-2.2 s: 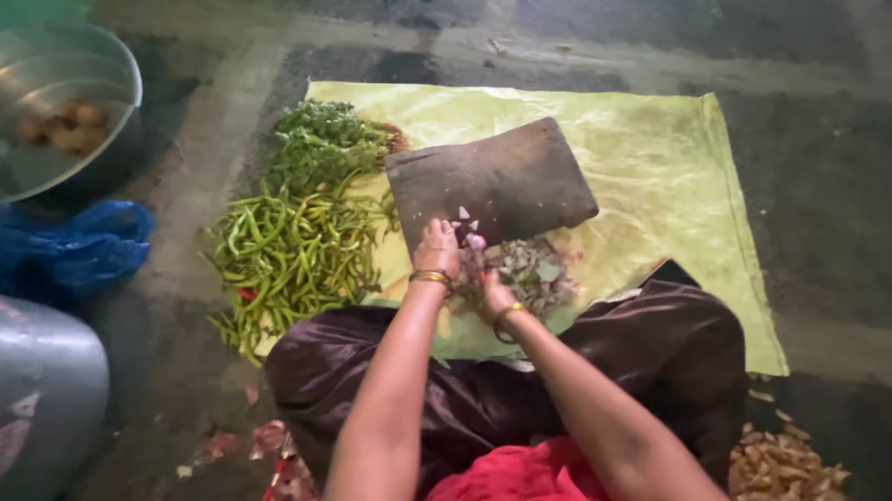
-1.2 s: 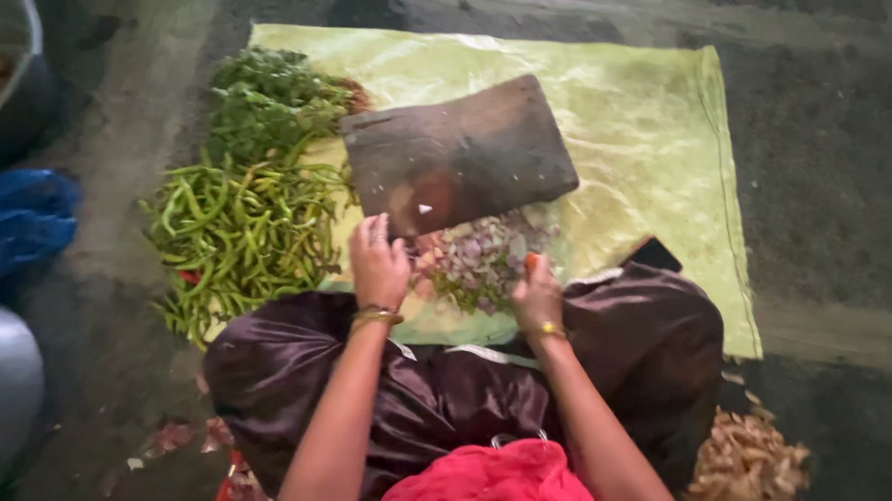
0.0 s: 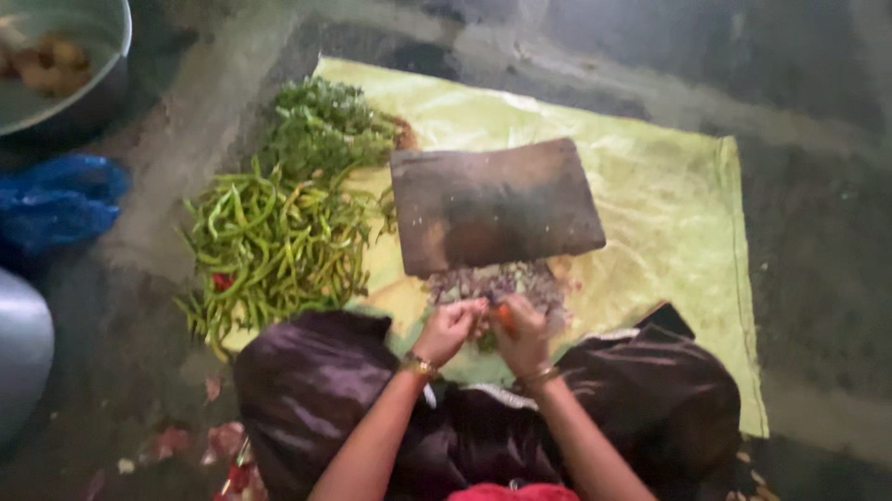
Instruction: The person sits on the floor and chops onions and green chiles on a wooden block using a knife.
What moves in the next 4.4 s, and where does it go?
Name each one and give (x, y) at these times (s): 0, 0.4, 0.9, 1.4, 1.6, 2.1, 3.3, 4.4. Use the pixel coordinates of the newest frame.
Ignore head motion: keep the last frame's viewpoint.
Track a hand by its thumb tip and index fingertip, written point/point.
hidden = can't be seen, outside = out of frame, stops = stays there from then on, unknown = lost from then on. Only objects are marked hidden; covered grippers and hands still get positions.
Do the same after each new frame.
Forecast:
orange-handled knife: (499, 309) (503, 317) (504, 321) (501, 334) (499, 334) (491, 330) (531, 331) (563, 352)
small red onion chunk: (477, 305) (482, 316) (481, 306) (493, 322) (490, 324) (484, 319) hidden hidden
left hand: (476, 308)/(483, 303) (487, 318)/(494, 325) (481, 320)/(484, 287) (493, 334)/(489, 318) (497, 335)/(503, 333) (477, 321)/(486, 318) (454, 303)/(458, 268) (372, 214)/(375, 204)
right hand: (493, 314)/(500, 304) (500, 325)/(505, 306) (505, 337)/(500, 337) (505, 330)/(491, 343) (501, 329)/(489, 337) (493, 320)/(488, 334) (535, 297)/(523, 329) (583, 328)/(560, 354)

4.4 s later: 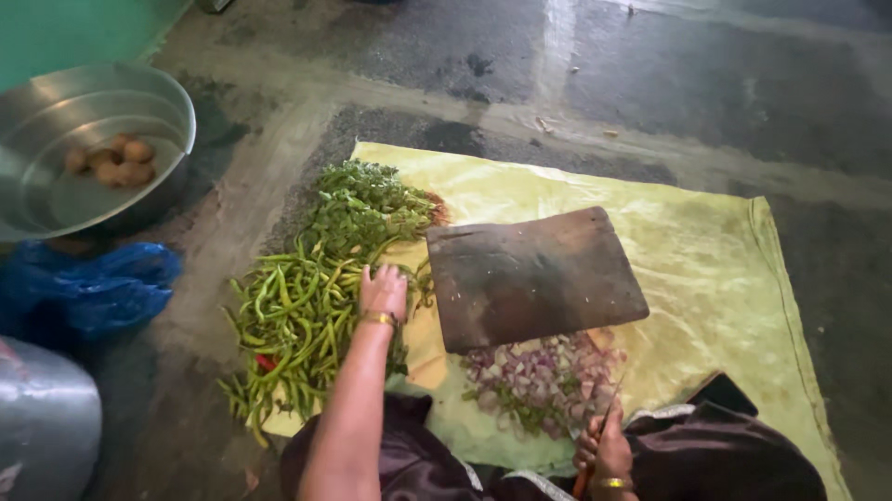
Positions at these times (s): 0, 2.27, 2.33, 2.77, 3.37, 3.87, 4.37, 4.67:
orange-handled knife: (601, 431) hidden hidden hidden hidden (587, 447) (583, 461) (593, 435)
small bunch of green chiles: hidden hidden hidden hidden (353, 284) (384, 305) (537, 396) (549, 395)

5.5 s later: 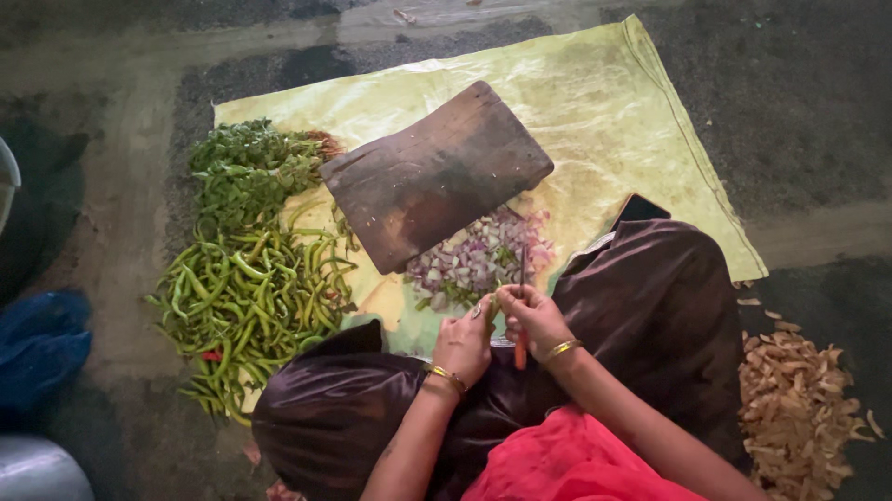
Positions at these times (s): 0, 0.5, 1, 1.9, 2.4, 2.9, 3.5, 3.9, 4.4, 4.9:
orange-handled knife: (521, 306) (525, 295) (506, 297) (489, 296) (493, 290) (478, 293) (478, 294) (468, 284) (481, 305) (480, 316)
small bunch of green chiles: (488, 306) (500, 302) (452, 286) (452, 292) (460, 295) (450, 289) (443, 280) (453, 286) (446, 287) (423, 276)
left hand: (488, 327)/(492, 302) (499, 329)/(498, 300) (445, 313)/(447, 283) (451, 304)/(455, 284) (452, 309)/(458, 292) (440, 303)/(445, 289) (437, 295)/(438, 280) (454, 298)/(461, 282) (443, 295)/(446, 286) (419, 276)/(429, 276)
right hand: (505, 294)/(504, 295) (504, 294)/(507, 296) (480, 283)/(491, 298) (471, 282)/(484, 302) (480, 276)/(491, 302) (456, 283)/(473, 307) (465, 281)/(477, 306) (460, 283)/(468, 292) (466, 288)/(474, 318) (463, 288)/(477, 308)

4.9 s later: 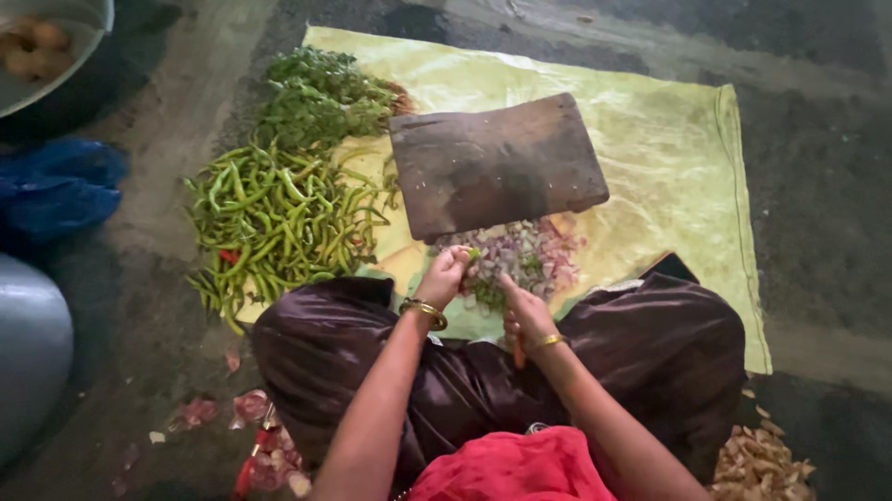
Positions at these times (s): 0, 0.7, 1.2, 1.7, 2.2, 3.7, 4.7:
orange-handled knife: (511, 309) (498, 286) (514, 294) (498, 303) (498, 304) (513, 287) (552, 297)
small bunch of green chiles: (470, 253) (464, 249) (458, 254) (483, 282) (492, 278) hidden hidden
left hand: (466, 252)/(474, 255) (458, 250)/(466, 250) (453, 256)/(461, 249) (487, 282)/(486, 278) (482, 289)/(489, 275) (401, 236)/(397, 234) (484, 330)/(492, 330)
right hand: (505, 277)/(511, 301) (493, 259)/(482, 278) (519, 269)/(514, 291) (498, 274)/(485, 298) (506, 271)/(498, 296) (514, 253)/(505, 291) (579, 269)/(551, 288)

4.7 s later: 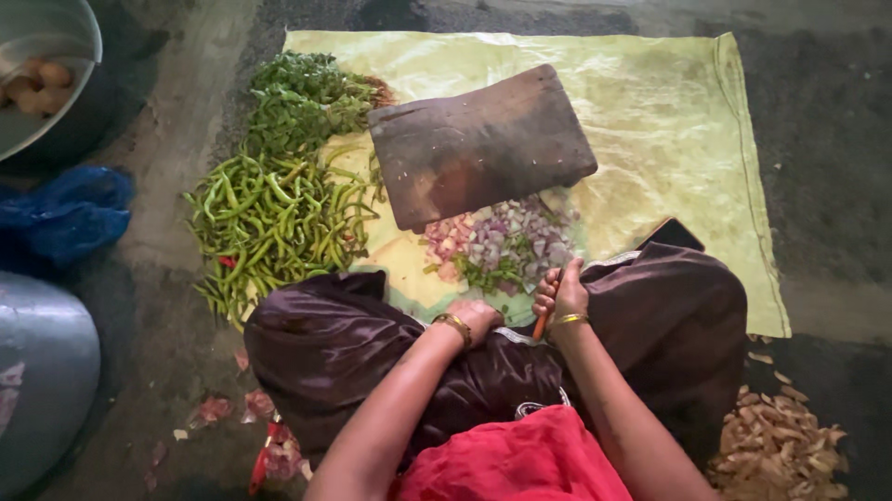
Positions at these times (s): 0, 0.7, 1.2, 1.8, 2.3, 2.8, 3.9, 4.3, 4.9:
orange-handled knife: (555, 289) (557, 287) (546, 289) (550, 287) (560, 289) (561, 290) (508, 296) (504, 301) (492, 297)
single green chile: hidden hidden hidden hidden hidden (342, 239) (482, 278) (456, 260) (475, 272)
left hand: (486, 327)/(495, 327) (463, 265)/(473, 253) (113, 270)/(52, 312) (280, 243)/(272, 240) (347, 255)/(324, 247) (345, 240)/(335, 231) (476, 280)/(474, 273) (448, 267)/(447, 264) (463, 271)/(468, 263)
right hand: (581, 258)/(552, 280) (582, 261)/(558, 283) (570, 259)/(549, 285) (573, 257)/(553, 284) (579, 258)/(559, 283) (583, 264)/(559, 287) (505, 269)/(503, 292) (493, 276)/(496, 298) (480, 263)/(483, 290)

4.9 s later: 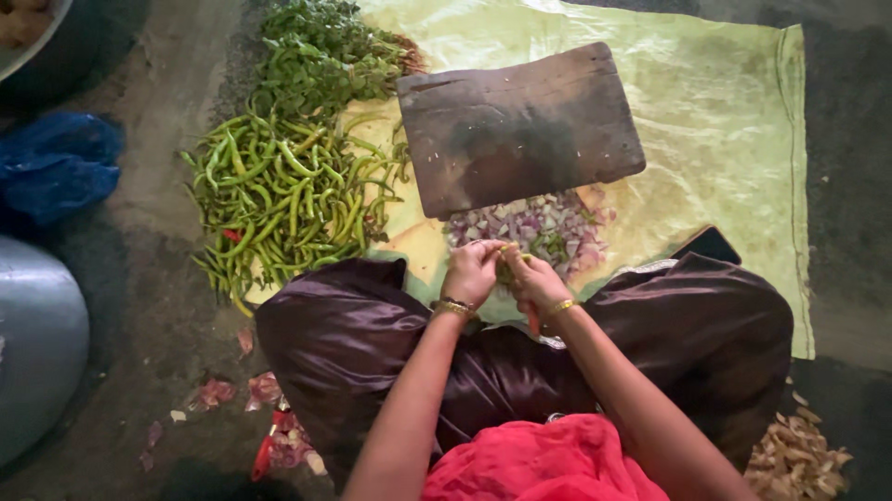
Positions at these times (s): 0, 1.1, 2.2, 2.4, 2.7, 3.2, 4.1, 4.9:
orange-handled knife: (523, 281) (538, 285) (528, 298) (536, 296) (561, 286) (561, 282) (547, 283) (544, 278)
small bunch of green chiles: hidden (337, 223) (480, 269) (506, 281) (518, 269) (539, 261) (516, 263) (494, 235)
left hand: (495, 251)/(500, 243) (347, 215)/(323, 214) (499, 274)/(504, 258) (514, 291)/(523, 274) (482, 262)/(480, 244) (526, 285)/(525, 257) (496, 279)/(514, 259) (474, 262)/(490, 232)
right hand: (514, 244)/(513, 272) (546, 245)/(535, 282) (521, 272)/(507, 272) (538, 259)/(526, 268) (549, 261)/(551, 272) (532, 260)/(537, 265) (530, 255)/(529, 272) (530, 255)/(532, 280)

